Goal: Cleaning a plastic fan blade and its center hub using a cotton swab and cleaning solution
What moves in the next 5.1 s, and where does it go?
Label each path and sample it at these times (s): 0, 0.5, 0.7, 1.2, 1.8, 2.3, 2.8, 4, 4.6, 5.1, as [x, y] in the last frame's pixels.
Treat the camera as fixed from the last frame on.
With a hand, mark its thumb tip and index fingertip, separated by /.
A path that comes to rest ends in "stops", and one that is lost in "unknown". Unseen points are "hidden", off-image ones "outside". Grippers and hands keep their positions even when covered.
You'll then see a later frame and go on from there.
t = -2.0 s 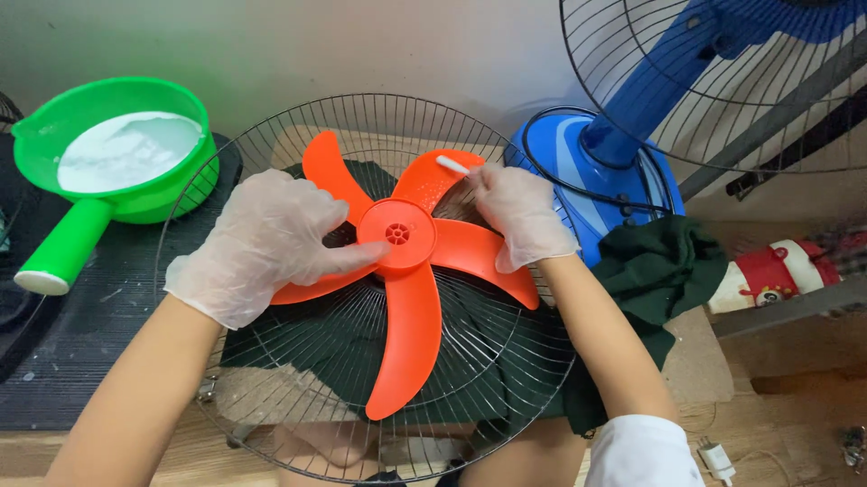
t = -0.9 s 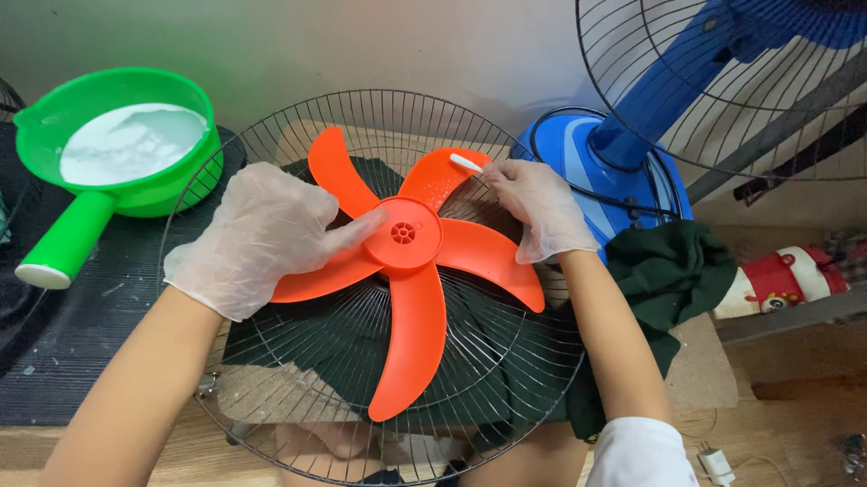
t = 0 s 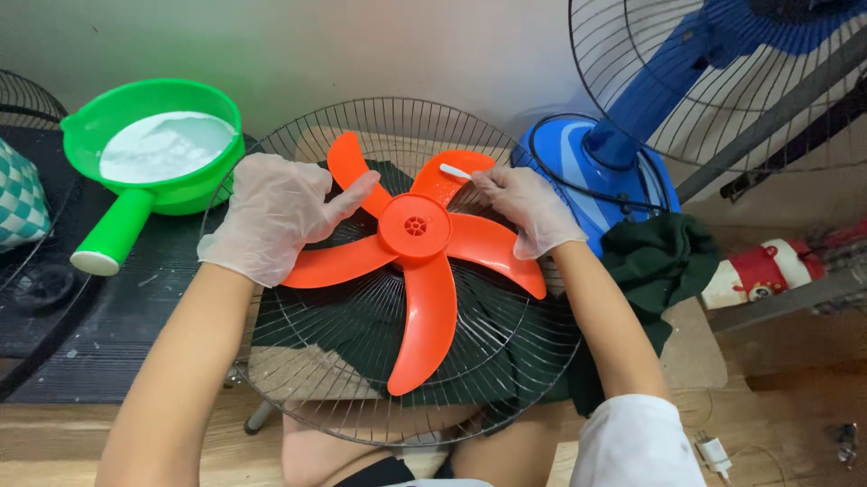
left hand: [373, 188]/[307, 214] [376, 197]/[308, 222] [351, 193]/[369, 156] [329, 174]/[367, 113] [320, 187]/[396, 140] [316, 192]/[408, 146] [363, 184]/[417, 148] [420, 247]/[434, 170] [405, 248]/[424, 190] [399, 221]/[425, 174]
right hand: [472, 179]/[476, 198] [477, 177]/[480, 199] [476, 178]/[481, 194] [480, 170]/[488, 192] [481, 172]/[491, 192] [481, 172]/[489, 194] [471, 181]/[480, 203] [489, 167]/[497, 153] [484, 170]/[508, 103] [488, 173]/[484, 118]

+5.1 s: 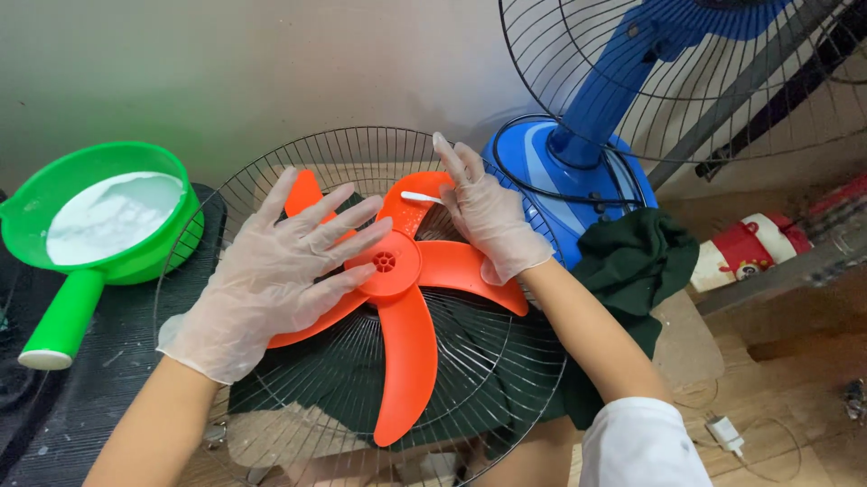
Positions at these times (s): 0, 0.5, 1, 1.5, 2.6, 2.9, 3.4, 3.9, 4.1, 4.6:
small white swab-like cleaning brush: [432, 199] [434, 197] [441, 183] [410, 207] [407, 217] [422, 199] [404, 205] [422, 183] [409, 178] [406, 185]
left hand: [360, 274]/[380, 220] [361, 279]/[388, 226] [359, 276]/[362, 219] [361, 303]/[348, 198] [362, 303]/[357, 204] [360, 310]/[359, 208] [354, 310]/[361, 216] [364, 304]/[361, 214] [367, 303]/[363, 218] [367, 311]/[360, 215]
right hand: [452, 194]/[438, 141] [452, 187]/[451, 133] [463, 199]/[465, 205] [420, 204]/[441, 224] [419, 214]/[437, 235] [437, 201]/[449, 212] [420, 206]/[433, 212] [439, 184]/[446, 188] [424, 180]/[432, 191] [423, 185]/[436, 192]

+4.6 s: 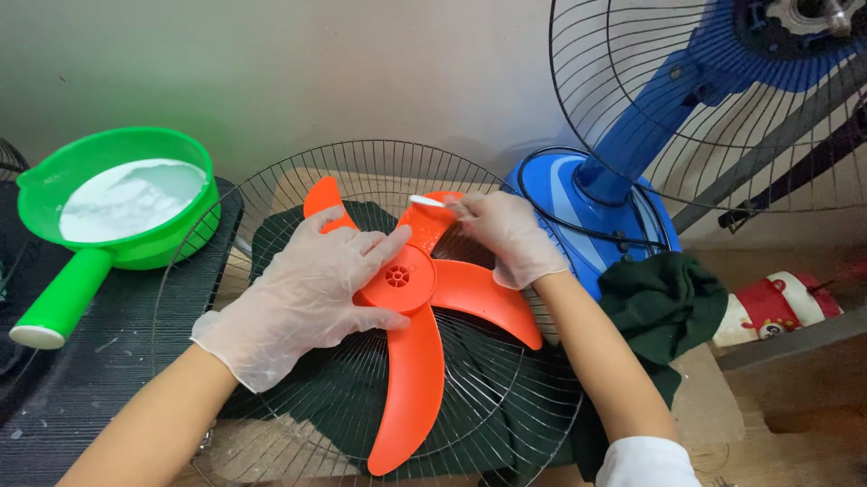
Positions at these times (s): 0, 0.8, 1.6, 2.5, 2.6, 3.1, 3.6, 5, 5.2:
small white swab-like cleaning brush: [438, 204] [438, 229] [441, 226] [460, 205] [444, 219] [432, 235] [428, 234] [446, 226] [450, 247]
right hand: [455, 206]/[466, 214] [451, 226]/[472, 247] [454, 219]/[476, 241] [471, 200]/[496, 228] [460, 214]/[482, 231] [451, 236]/[458, 239] [443, 227]/[465, 246] [457, 214]/[475, 239] [462, 238]/[463, 245]

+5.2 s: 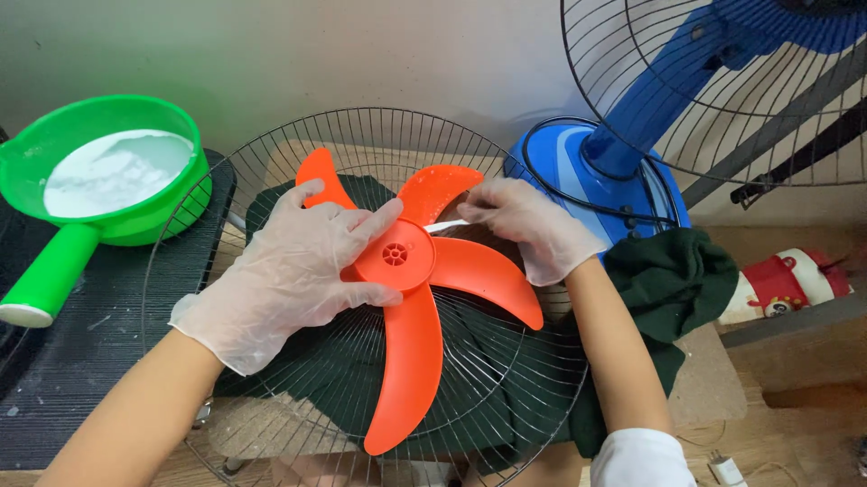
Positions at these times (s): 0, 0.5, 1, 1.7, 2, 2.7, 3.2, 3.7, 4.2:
small white swab-like cleaning brush: [452, 223] [453, 194] [470, 189] [462, 179] [463, 177] [473, 177] [475, 171] [468, 194] [495, 187]
right hand: [465, 213]/[466, 221] [479, 204]/[481, 208] [498, 202]/[501, 209] [487, 212]/[493, 210] [485, 201]/[491, 203] [496, 195]/[502, 203] [499, 188]/[506, 197] [503, 242]/[497, 223] [513, 215]/[518, 221]

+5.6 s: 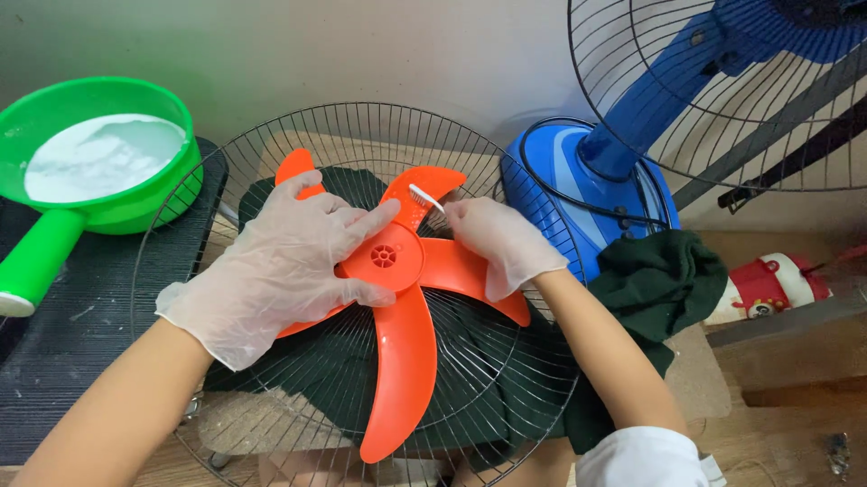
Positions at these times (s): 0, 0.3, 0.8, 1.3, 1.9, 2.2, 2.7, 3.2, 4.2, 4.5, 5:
small white swab-like cleaning brush: [433, 202] [462, 188] [433, 187] [461, 186] [444, 205] [431, 223] [445, 203] [420, 213] [455, 193] [437, 204] [432, 209]
right hand: [457, 219]/[461, 236] [487, 228]/[483, 217] [476, 249]/[462, 219] [485, 208]/[483, 216] [462, 197]/[457, 209] [444, 220]/[444, 232] [460, 192]/[463, 213] [435, 204]/[450, 227] [474, 191]/[478, 201] [455, 202]/[460, 211] [451, 207]/[464, 220]

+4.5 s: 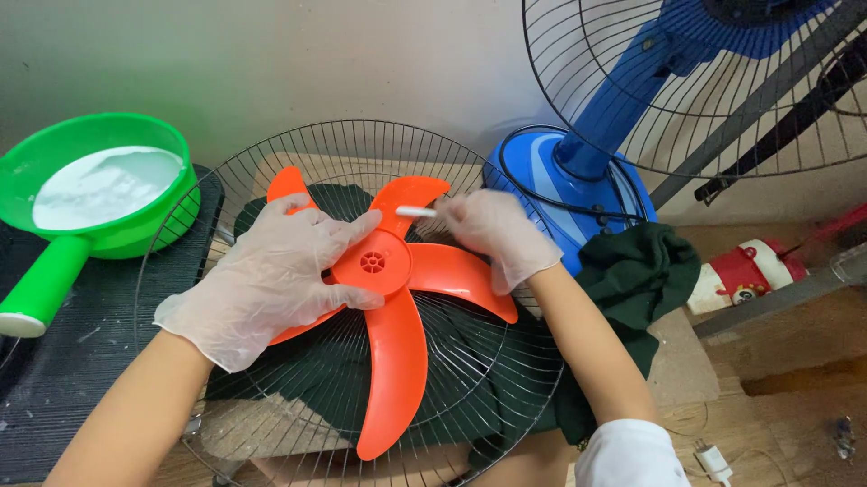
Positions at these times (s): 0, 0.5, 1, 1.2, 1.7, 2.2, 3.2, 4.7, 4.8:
left hand: [370, 305]/[372, 219] [372, 308]/[370, 213] [369, 307]/[372, 214] [367, 306]/[368, 212] [369, 304]/[370, 212] [369, 304]/[369, 213] [376, 314]/[367, 209] [354, 320]/[363, 225] [355, 318]/[363, 225]
right hand: [444, 210]/[450, 218] [440, 215]/[454, 226] [440, 212]/[454, 224] [446, 208]/[455, 218] [439, 207]/[452, 218] [466, 229]/[465, 223] [434, 214]/[454, 218] [441, 204]/[459, 220] [443, 202]/[462, 218]

